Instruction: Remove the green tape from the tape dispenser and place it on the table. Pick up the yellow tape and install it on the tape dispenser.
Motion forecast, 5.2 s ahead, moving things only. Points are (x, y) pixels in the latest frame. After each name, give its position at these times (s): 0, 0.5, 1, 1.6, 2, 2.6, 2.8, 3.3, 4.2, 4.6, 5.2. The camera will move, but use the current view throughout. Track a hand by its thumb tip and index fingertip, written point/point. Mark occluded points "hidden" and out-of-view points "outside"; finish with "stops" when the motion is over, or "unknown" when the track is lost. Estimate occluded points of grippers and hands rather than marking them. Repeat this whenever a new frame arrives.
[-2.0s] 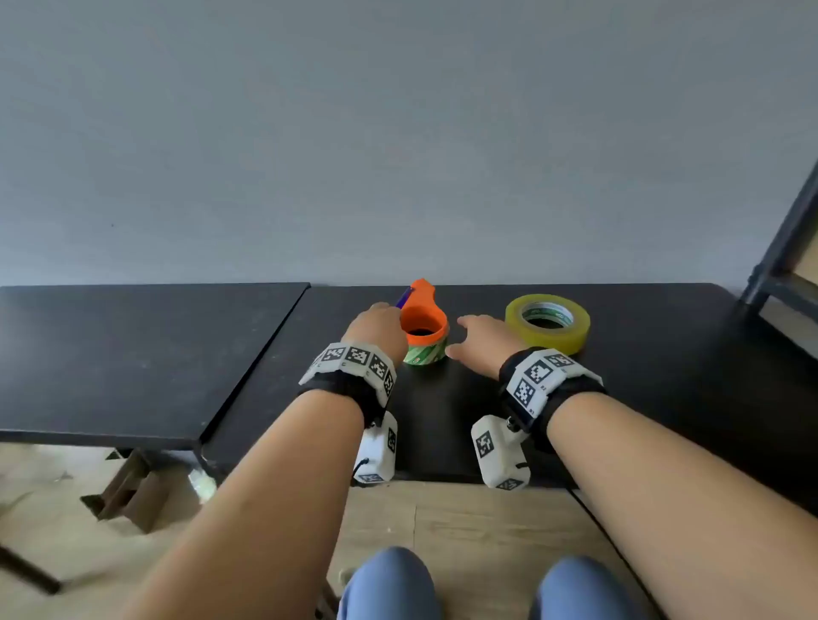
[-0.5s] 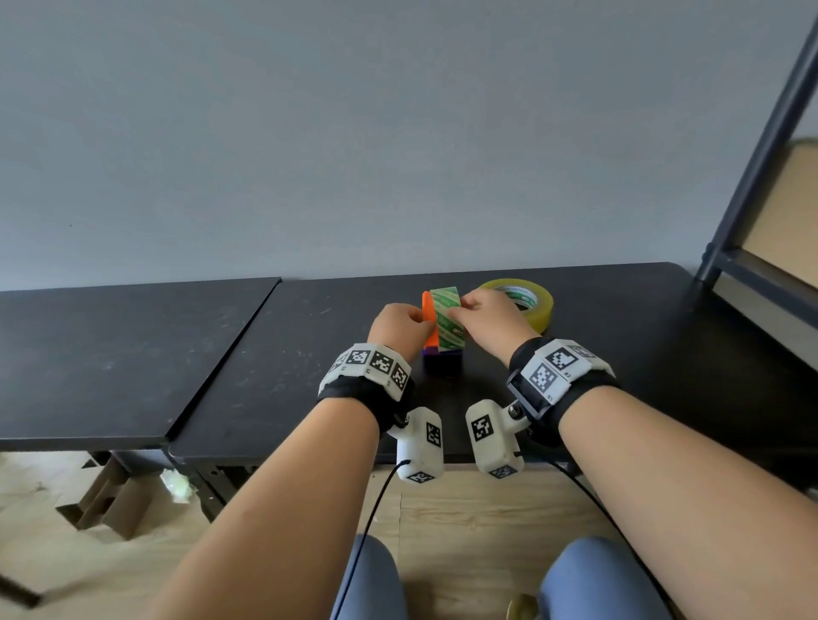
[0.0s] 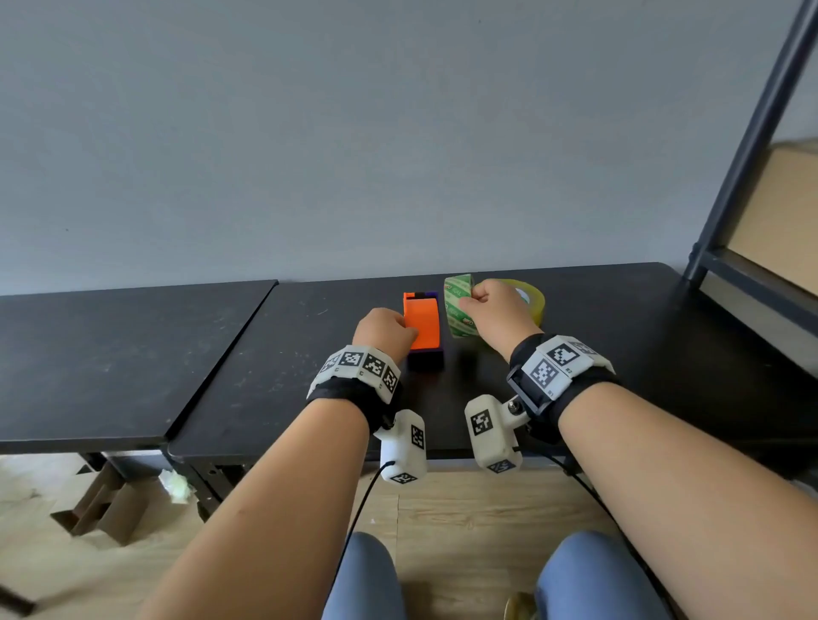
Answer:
orange and purple tape dispenser: (423, 327) (420, 322) (420, 322) (434, 320) (413, 316) (398, 318) (400, 320) (398, 322) (381, 320) stops
green tape roll: (459, 306) (557, 288) (596, 335) (618, 336) stops
yellow tape roll: (524, 300) (524, 300) (524, 300) (524, 300) (524, 300) (524, 300) (524, 300) (524, 300) (505, 316) (510, 341) (506, 334)
left hand: (408, 333)/(408, 343) (474, 310)/(479, 289) (519, 328)/(526, 299) (433, 311)/(418, 303) (399, 307)/(385, 303) (399, 340)/(398, 338) (408, 343)/(389, 319) (393, 345)/(379, 312) (434, 322)/(436, 301) (442, 335)/(448, 312) (472, 318)/(460, 291)
right hand: (464, 297)/(465, 305) (574, 303)/(563, 294) (621, 330)/(605, 322) (492, 318)/(484, 301) (441, 324)/(443, 315) (419, 330)/(409, 308) (413, 320)/(414, 311) (445, 309)/(432, 297) (502, 339)/(500, 321) (501, 359)/(509, 365) (507, 305)/(517, 329)

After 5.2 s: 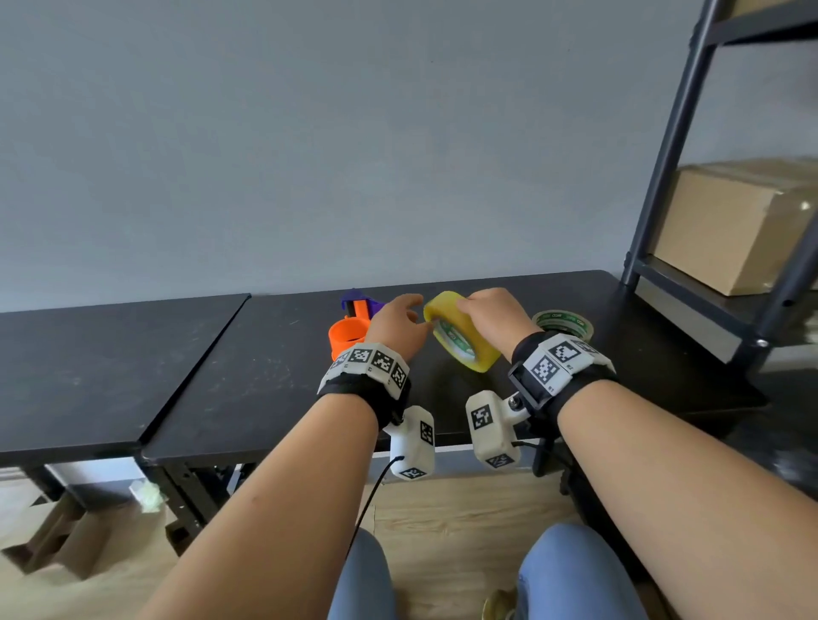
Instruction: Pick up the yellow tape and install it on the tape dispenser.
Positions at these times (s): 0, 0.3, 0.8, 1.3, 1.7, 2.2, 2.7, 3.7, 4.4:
orange and purple tape dispenser: (353, 323) (353, 323) (353, 323) (353, 323) (353, 323) (353, 323) (353, 323) (349, 319) (367, 302)
yellow tape roll: (460, 331) (451, 346) (439, 341) (419, 330) (377, 313) (348, 322) (351, 320) (347, 341) (358, 323)
left hand: (430, 318)/(420, 295) (427, 326)/(424, 315) (413, 328)/(411, 327) (374, 295)/(384, 325) (362, 303)/(354, 310) (328, 300)/(331, 297) (334, 319)/(328, 326) (308, 345)/(315, 346) (328, 310)/(340, 325)
right hand: (459, 305)/(468, 325) (454, 300)/(466, 325) (467, 312)/(466, 325) (435, 331)/(422, 327) (393, 320)/(382, 315) (361, 304)/(379, 318) (371, 307)/(384, 323) (360, 334)/(354, 321) (366, 338)/(363, 319)

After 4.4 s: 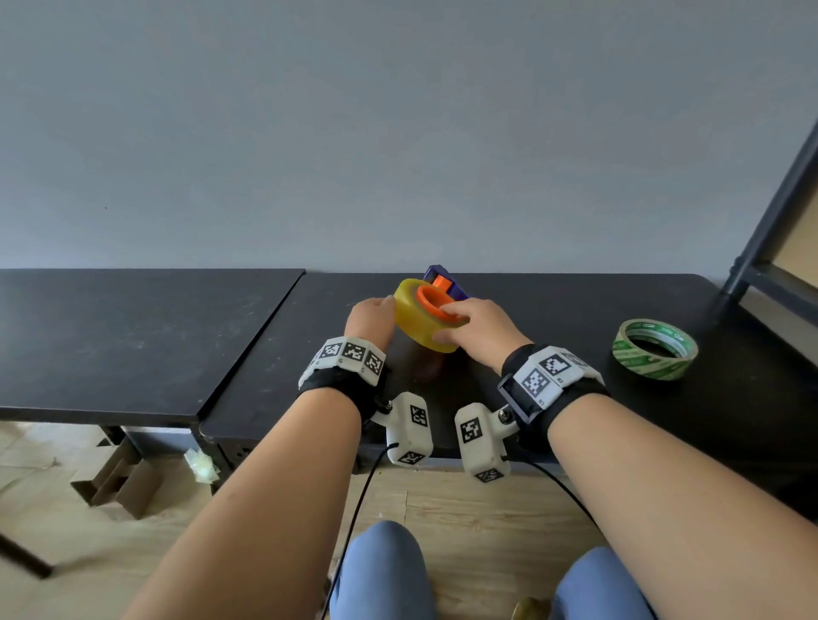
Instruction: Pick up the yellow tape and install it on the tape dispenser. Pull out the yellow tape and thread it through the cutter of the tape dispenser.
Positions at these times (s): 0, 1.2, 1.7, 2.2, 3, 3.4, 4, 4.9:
orange and purple tape dispenser: (440, 295) (539, 288) (524, 266) (530, 265) (516, 271) (544, 313) (531, 319) (537, 322)
yellow tape roll: (424, 316) (479, 320) (484, 317) (482, 315) (477, 309) stops
left hand: (393, 298)/(404, 316) (481, 298)/(471, 301) (476, 290)/(463, 289) (468, 279)/(458, 282) (478, 292)/(460, 281) (474, 276)/(464, 286) (477, 293)/(461, 286) (466, 293)/(457, 267)
right hand: (433, 334)/(430, 312) (490, 282)/(481, 290) (494, 288)/(490, 293) (496, 306)/(487, 295) (493, 310)/(483, 296) (489, 302)/(486, 310) (492, 314)/(481, 307) (491, 311)/(484, 312)

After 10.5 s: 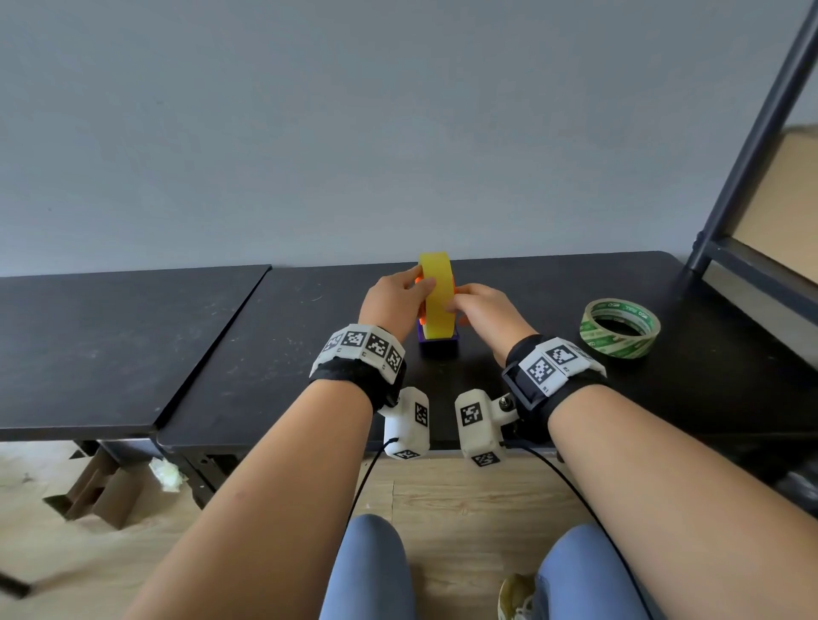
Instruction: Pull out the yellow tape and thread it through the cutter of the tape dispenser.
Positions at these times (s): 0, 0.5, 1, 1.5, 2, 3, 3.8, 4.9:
left hand: (432, 276)/(429, 264) (435, 297)/(433, 264) (434, 281)/(432, 262) (427, 283)/(426, 262) (434, 282)/(431, 262) (416, 288)/(425, 268) (423, 297)/(433, 301) (414, 280)/(422, 300)
right hand: (449, 302)/(442, 295) (451, 299)/(444, 303) (453, 305)/(441, 303) (443, 294)/(439, 299) (453, 305)/(442, 299) (446, 297)/(452, 275) (450, 287)/(444, 288) (447, 268)/(441, 267)

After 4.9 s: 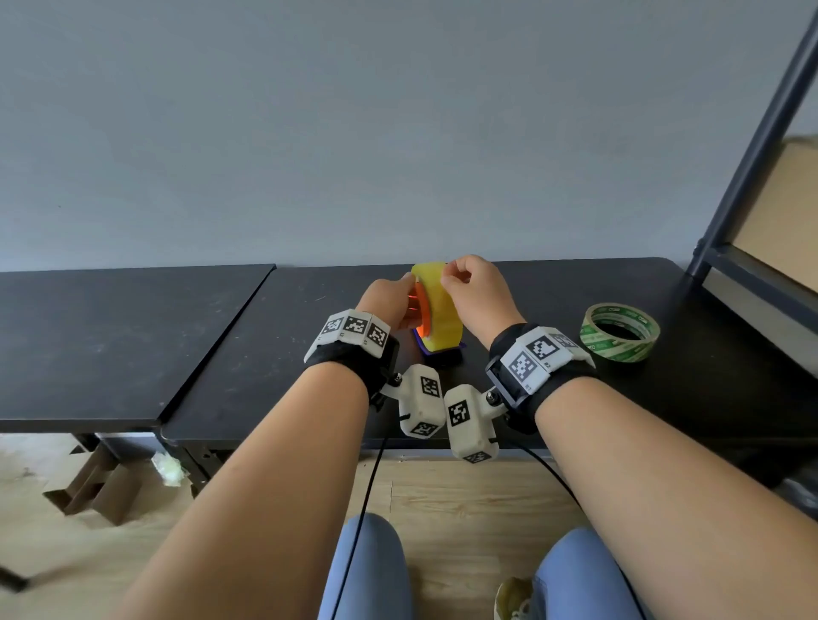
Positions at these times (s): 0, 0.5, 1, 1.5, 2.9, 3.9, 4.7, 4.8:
orange and purple tape dispenser: (423, 317) (437, 267) (432, 261) (442, 260) (453, 259) (456, 259) (463, 273) (462, 273)
yellow tape roll: (437, 307) (447, 304) (446, 307) (451, 308) (446, 309) (457, 300) (452, 295) (451, 295)
left hand: (417, 281)/(425, 300) (435, 304)/(439, 304) (431, 292)/(439, 301) (437, 301)/(448, 307) (435, 295)/(445, 282) (449, 298)/(432, 286) (453, 299)/(427, 281) (453, 300)/(426, 279)
right hand: (450, 269)/(444, 269) (460, 263)/(453, 264) (455, 266)/(449, 266) (460, 264)/(452, 271) (469, 248)/(461, 252) (466, 257)/(462, 261) (496, 251)/(487, 263) (486, 252)/(490, 255)

